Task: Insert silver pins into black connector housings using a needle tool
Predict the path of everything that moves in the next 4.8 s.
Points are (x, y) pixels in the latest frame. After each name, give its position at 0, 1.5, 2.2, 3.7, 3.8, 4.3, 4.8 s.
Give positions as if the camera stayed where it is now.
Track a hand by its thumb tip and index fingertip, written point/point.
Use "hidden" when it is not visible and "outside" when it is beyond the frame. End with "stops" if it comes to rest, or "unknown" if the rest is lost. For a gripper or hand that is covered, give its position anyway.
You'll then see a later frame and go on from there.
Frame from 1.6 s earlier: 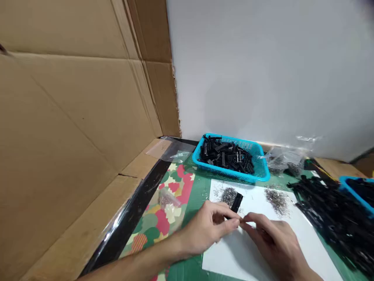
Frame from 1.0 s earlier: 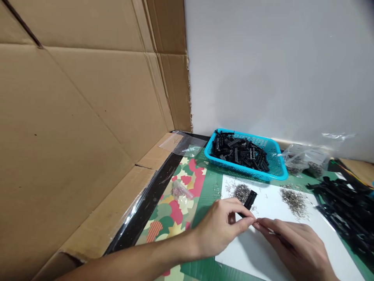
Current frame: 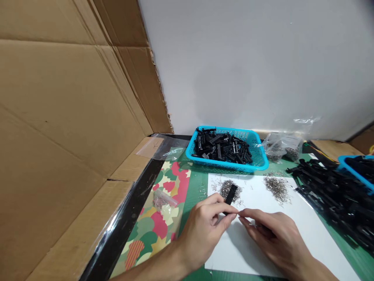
black connector housing: (231, 196) (244, 204) (248, 207) (254, 236) (254, 237) (253, 236) (252, 214)
metal needle tool: hidden (265, 241) hidden (267, 211) (267, 211) (265, 216) (294, 208)
left hand: (235, 213)/(242, 215) (244, 221)/(243, 197) (244, 217)/(247, 204) (251, 243)/(248, 243) (251, 243)/(248, 243) (247, 240)/(246, 248) (245, 227)/(247, 221)
right hand: (248, 220)/(240, 220) (258, 226)/(248, 226) (259, 220)/(250, 218) (247, 205)/(257, 233) (246, 204)/(254, 229) (246, 208)/(252, 230) (296, 180)/(277, 198)

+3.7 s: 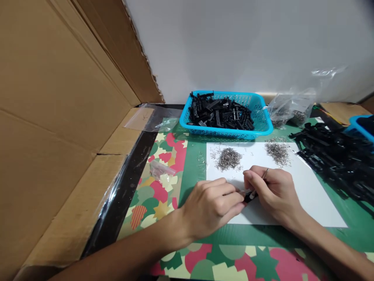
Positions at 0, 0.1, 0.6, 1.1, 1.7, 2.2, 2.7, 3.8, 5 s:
black connector housing: (249, 197) (249, 197) (248, 197) (248, 178) (228, 152) (227, 150) (230, 155) (237, 162) (238, 161)
metal needle tool: (265, 174) (265, 174) (262, 179) (294, 169) hidden hidden hidden hidden hidden
left hand: (245, 202)/(242, 202) (245, 202)/(242, 202) (242, 201)/(240, 206) (241, 190)/(242, 184) (223, 160)/(224, 156) (232, 169)/(230, 166) (234, 171)/(232, 172) (238, 177)/(237, 181) (237, 175)/(237, 180)
right hand: (244, 170)/(252, 194) (243, 169)/(249, 191) (244, 173)/(247, 192) (302, 140)/(276, 161) (253, 161)/(266, 181) (255, 159)/(257, 166) (263, 155)/(257, 154) (256, 158)/(255, 160) (277, 158)/(269, 155)

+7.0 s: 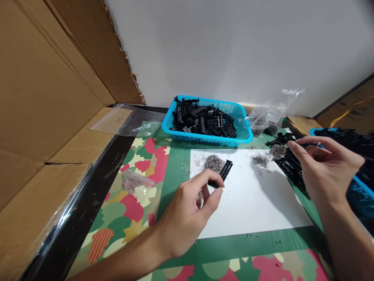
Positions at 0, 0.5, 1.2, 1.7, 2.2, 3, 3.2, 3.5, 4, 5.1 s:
black connector housing: (224, 172) (225, 171) (225, 172) (227, 174) (226, 174) (225, 173) (226, 174) (226, 175) (226, 175) (227, 181)
metal needle tool: (316, 148) (301, 147) hidden hidden hidden hidden hidden hidden hidden (249, 189)
tangled clump of silver pins: (278, 151) (269, 157) (265, 162) stops
left hand: (222, 189)/(222, 193) (223, 187)/(222, 192) (224, 188)/(222, 192) (225, 190)/(224, 193) (225, 191)/(224, 192) (223, 193)/(232, 195) (223, 192)/(232, 196) (223, 196)/(231, 198) (223, 195)/(231, 197) (235, 199)/(235, 201)
right hand: (289, 142)/(296, 144) (278, 146)/(281, 148) (264, 174)/(263, 177) (261, 172)/(261, 176) (266, 168)/(266, 172) (248, 165)/(250, 168) (246, 166)/(248, 173) (242, 165)/(246, 169) (249, 166)/(251, 167) (235, 197)/(238, 203)

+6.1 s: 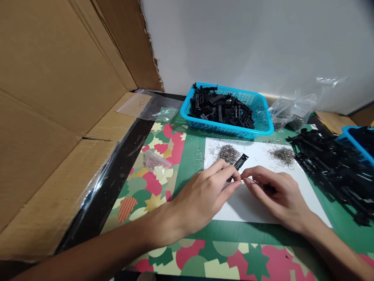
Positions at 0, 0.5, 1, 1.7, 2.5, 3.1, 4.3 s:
black connector housing: (239, 164) (242, 170) (243, 179) (243, 181) stops
metal needle tool: (263, 185) hidden hidden hidden hidden (263, 167) (270, 168)
left hand: (239, 183)/(240, 185) (238, 188)/(239, 190) (240, 190)/(249, 187) (240, 194)/(247, 188) (238, 189)/(247, 189) (241, 192)/(248, 188) (239, 192)/(247, 189)
right hand: (248, 183)/(241, 185) (250, 187)/(246, 190) (255, 174)/(253, 181) (255, 177)/(254, 186) (260, 168)/(250, 171) (263, 159)/(260, 172) (255, 174)/(252, 177)

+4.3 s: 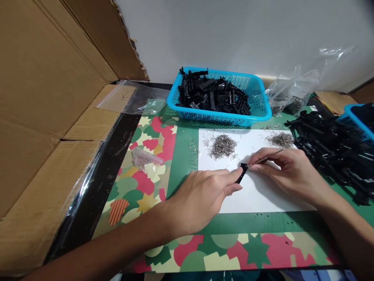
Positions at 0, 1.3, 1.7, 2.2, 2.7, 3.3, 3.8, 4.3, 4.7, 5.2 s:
black connector housing: (241, 173) (238, 173) (238, 173) (239, 149) hidden hidden hidden hidden hidden hidden
black connector housing: hidden hidden hidden hidden hidden hidden hidden (195, 72) (208, 94) (234, 151)
metal needle tool: (267, 157) (267, 159) (260, 162) hidden hidden hidden hidden hidden (254, 142) (279, 142)
left hand: (236, 185)/(244, 180) (233, 179)/(238, 191) (233, 178)/(241, 184) (241, 162)/(234, 138) (358, 100)/(330, 105) (332, 99)/(325, 98) (208, 102)/(202, 93) (196, 82)/(189, 76) (215, 89)/(203, 109) (229, 154)/(227, 152)
right hand: (252, 164)/(249, 168) (250, 163)/(246, 167) (248, 164)/(244, 167) (256, 142)/(253, 147) (239, 148)/(237, 152) (237, 150)/(234, 152) (248, 156)/(250, 166) (274, 134)/(266, 151) (252, 144)/(247, 144) (262, 145)/(259, 149)

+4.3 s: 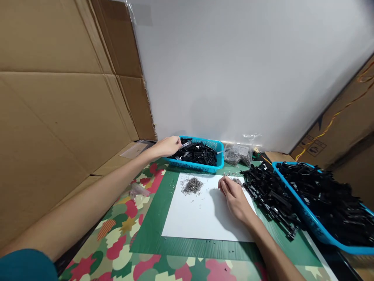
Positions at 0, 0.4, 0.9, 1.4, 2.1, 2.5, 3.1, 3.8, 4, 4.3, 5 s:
black connector housing: (185, 144) (183, 158) (197, 190) (198, 195) (186, 222) (192, 221) (190, 221) (200, 207) (202, 203) (203, 204) (203, 207)
metal needle tool: hidden (219, 186) (226, 186) (222, 197) (210, 202) (211, 203) (208, 213) (218, 201) (216, 206) (214, 209) (226, 187)
left hand: (184, 149)/(182, 145) (184, 156)/(180, 164) (192, 191)/(195, 191) (193, 200)/(199, 200) (192, 196)/(195, 209) (194, 196)/(195, 208) (194, 195)/(194, 209) (194, 197)/(194, 202) (195, 201)/(196, 203) (198, 211)/(199, 203) (197, 212)/(199, 208)
right hand: (222, 180)/(221, 192) (216, 188)/(215, 188) (215, 187)/(217, 190) (206, 203)/(205, 199) (193, 208)/(195, 209) (194, 206)/(196, 213) (197, 213)/(195, 214) (204, 201)/(203, 199) (204, 206)/(203, 205) (205, 204)/(204, 210) (223, 182)/(215, 190)

